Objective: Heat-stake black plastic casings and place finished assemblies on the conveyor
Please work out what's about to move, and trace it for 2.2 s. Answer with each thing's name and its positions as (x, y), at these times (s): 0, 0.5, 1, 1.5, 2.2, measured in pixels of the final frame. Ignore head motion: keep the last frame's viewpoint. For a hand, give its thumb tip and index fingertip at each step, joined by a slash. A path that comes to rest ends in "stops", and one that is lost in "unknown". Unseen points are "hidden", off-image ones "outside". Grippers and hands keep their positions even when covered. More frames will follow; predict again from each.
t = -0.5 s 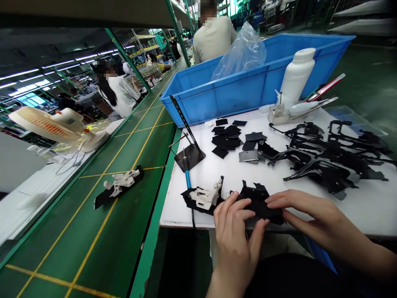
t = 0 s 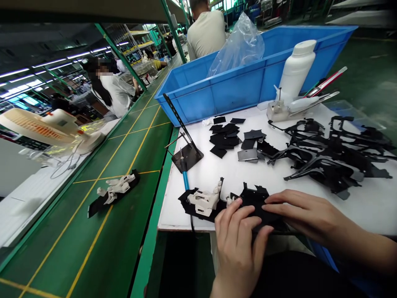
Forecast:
small black rectangular plate: (265, 215) (265, 214) (262, 211) (261, 212) (258, 204)
left hand: (262, 227)/(261, 223) (261, 226)/(263, 224) (259, 223)/(264, 224) (259, 224)/(265, 228) (262, 221)/(269, 216)

